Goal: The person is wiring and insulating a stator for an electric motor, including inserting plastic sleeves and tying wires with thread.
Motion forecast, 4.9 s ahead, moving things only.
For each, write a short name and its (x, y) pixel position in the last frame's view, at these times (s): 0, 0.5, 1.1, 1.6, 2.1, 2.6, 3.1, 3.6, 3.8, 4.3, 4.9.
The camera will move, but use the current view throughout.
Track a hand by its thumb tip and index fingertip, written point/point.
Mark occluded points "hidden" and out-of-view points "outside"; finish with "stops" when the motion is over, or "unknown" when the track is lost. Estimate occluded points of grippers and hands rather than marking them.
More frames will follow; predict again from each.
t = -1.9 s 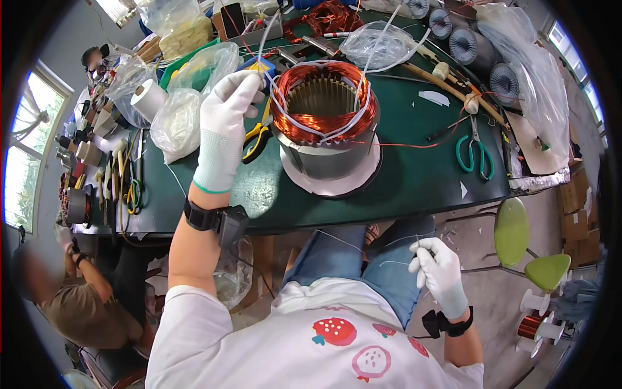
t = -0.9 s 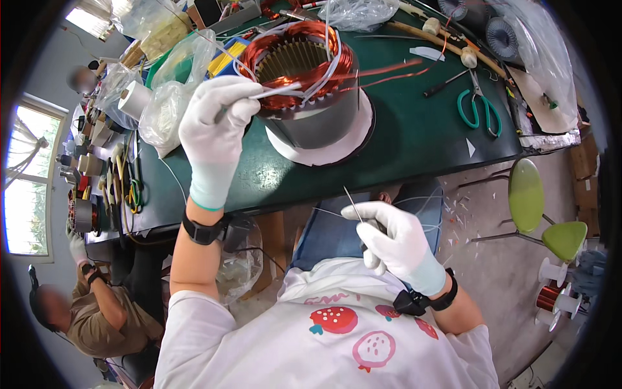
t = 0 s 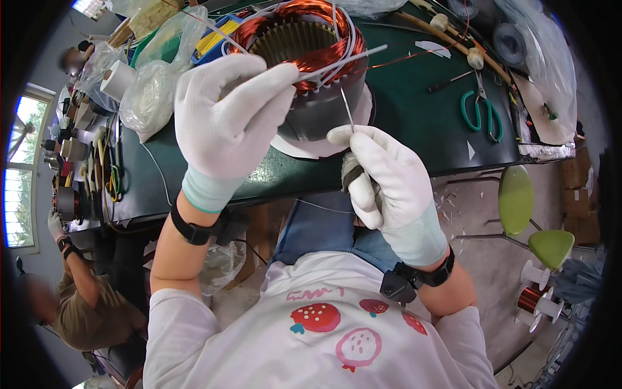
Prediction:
metal lacing needle: (347, 110) (348, 102) hidden hidden hidden hidden hidden hidden hidden hidden (387, 188)
white lacing thread: (323, 207) (330, 198) (324, 212) (399, 150) (423, 125) (389, 139) (357, 149) (379, 140) (330, 152) (326, 155) (359, 147)
white-sleeved copper lead wire: (340, 62) (309, 27) (314, 69) (318, 107) stops
left hand: (278, 93)/(288, 66) (256, 71)/(269, 39) (277, 44)/(284, 48) unknown
right hand: (363, 133)/(332, 144) (371, 91)/(330, 112) (326, 99)/(339, 114) (415, 197)/(441, 175) (532, 310)/(532, 301) (503, 271)/(506, 254) (388, 290)/(384, 286) (441, 249)/(435, 232) (437, 153)/(414, 132) (329, 240)/(314, 215) (381, 209)/(367, 212)

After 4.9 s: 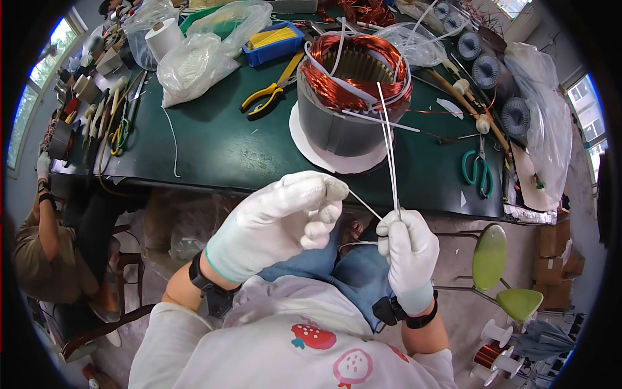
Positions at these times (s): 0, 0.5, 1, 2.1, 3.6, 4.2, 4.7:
metal lacing needle: (398, 208) (363, 208) (376, 211) hidden (363, 201) (354, 212) (359, 220)
white lacing thread: (392, 165) (371, 161) (379, 165) (375, 164) (371, 161) (373, 152) (361, 167)
left hand: (305, 178)/(334, 189) (341, 221)/(363, 202) (344, 240)/(338, 228) (357, 212)/(375, 197) (357, 217)/(367, 213) (350, 222)/(364, 207) (351, 236)/(353, 237)
right hand: (389, 225)/(378, 226) (358, 224)/(350, 226) (369, 227)/(362, 228) (389, 210)/(370, 243) (363, 219)/(350, 223) (364, 210)/(351, 213) (355, 236)/(345, 229)

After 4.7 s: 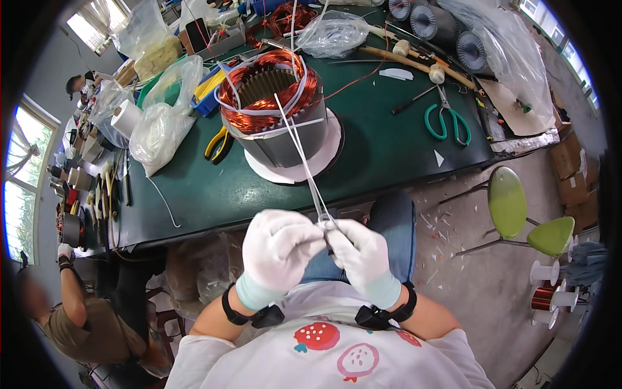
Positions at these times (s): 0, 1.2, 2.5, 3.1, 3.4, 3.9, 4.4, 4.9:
white lacing thread: (307, 170) (294, 143) (344, 122) (284, 147) (283, 147) (282, 142) (290, 145) (295, 172)
white-sleeved copper lead wire: (292, 127) (275, 154) hidden (277, 165) (264, 183) (300, 122) (299, 116) (302, 113)
white-sleeved copper lead wire: hidden (315, 47) (300, 104) (275, 113) (279, 103) (278, 110) (294, 104) (299, 95)
left hand: (318, 235)/(316, 236) (212, 164)/(215, 144) (281, 163)/(289, 127) (253, 165)/(252, 142) (240, 174)/(238, 154) (264, 141)/(277, 118) (268, 127)/(271, 108) (269, 126)/(273, 108)
right hand: (328, 234)/(319, 230) (335, 24)/(324, 28) (313, 95)/(312, 87) (287, 104)/(287, 97) (291, 100)/(292, 90) (285, 104)/(281, 95) (313, 95)/(307, 84) (320, 215)/(304, 214)

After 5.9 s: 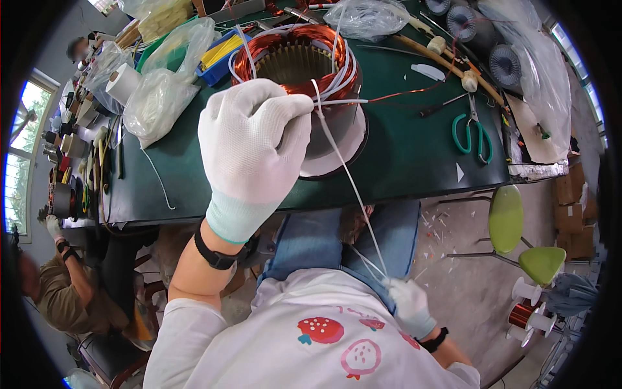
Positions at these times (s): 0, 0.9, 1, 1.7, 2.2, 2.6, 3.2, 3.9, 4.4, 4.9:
metal lacing needle: hidden (383, 127) (386, 113) (346, 118) (323, 122) (321, 122) (317, 123) hidden hidden hidden
white lacing thread: (352, 185) (323, 129) (315, 119) (377, 229) (352, 172) (328, 176) (346, 202) (390, 179) (384, 168) (348, 172)
white-sleeved copper lead wire: (340, 102) (339, 112) (337, 112) (331, 109) (302, 111) stops
white-sleeved copper lead wire: (335, 88) (342, 87) (336, 87) (337, 86) (374, 72) stops
left hand: (295, 118)/(303, 108) (294, 117)/(297, 114) (290, 118)/(293, 114) (286, 120)/(293, 104) (296, 44)/(311, 38) (285, 75)/(308, 72) (280, 77)/(292, 78) (250, 190)/(246, 153) (285, 162)/(307, 158) (296, 166)/(307, 149)
right hand: (388, 297)/(383, 292) (388, 146)/(369, 176) (392, 140)/(376, 171) (399, 236)/(382, 215) (343, 136)/(312, 152) (315, 143)/(300, 153) (317, 142)/(317, 153) (468, 293)/(443, 305) (468, 339)/(465, 336) (459, 258)/(455, 244)

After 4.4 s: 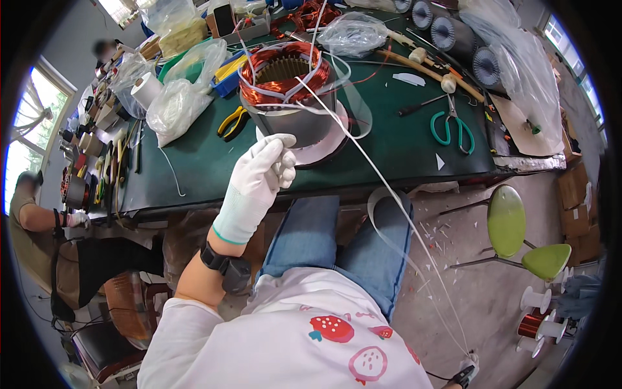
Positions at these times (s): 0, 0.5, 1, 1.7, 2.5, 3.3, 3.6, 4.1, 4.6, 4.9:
white lacing thread: (374, 170) (339, 171) (327, 137) (331, 131) (323, 176) (315, 170) (324, 177) (334, 181) (324, 175) (331, 178)
left hand: (278, 143)/(297, 142) (287, 149)/(298, 139) (290, 105)/(322, 106) (268, 133)/(284, 125) (307, 263)/(316, 267) (295, 192)/(297, 182) (316, 234)/(323, 224) (308, 245)/(294, 248) (319, 223)/(331, 203) (301, 212)/(307, 211)
right hand: (469, 345)/(466, 343) (449, 248)/(444, 236) (335, 163)/(333, 159) (360, 184)/(358, 187) (326, 248)/(319, 239) (320, 244)/(312, 240) (330, 248)/(326, 244) (328, 243)/(345, 238) (350, 219)/(340, 234) (350, 222)/(339, 244)

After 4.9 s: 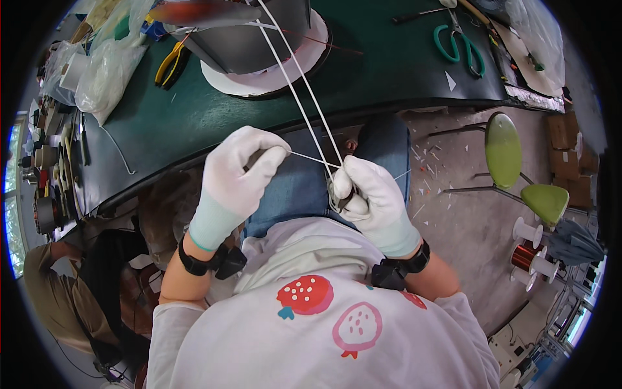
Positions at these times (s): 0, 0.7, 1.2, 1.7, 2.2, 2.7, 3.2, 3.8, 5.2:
white lacing thread: (311, 105) (315, 100) (283, 103) (305, 96) (269, 61) (265, 51) (266, 45) (289, 66) (297, 79)
white-sleeved copper lead wire: (248, 24) (248, 24) (248, 24) (248, 24) (252, 14) (263, 16) (277, 9) outside (279, 1)
left hand: (277, 159)/(284, 155) (312, 187)/(317, 175) (309, 222)/(317, 214) (161, 79)/(147, 35) (197, 50)/(181, 22) (227, 43)/outside (225, 18)/outside (214, 19)/(203, 1) (222, 15)/outside
right hand: (346, 163)/(334, 194) (332, 170)/(323, 175) (330, 219)/(325, 207) (392, 182)/(384, 152) outside outside outside (273, 176)/(231, 168) (390, 195)/(392, 184)

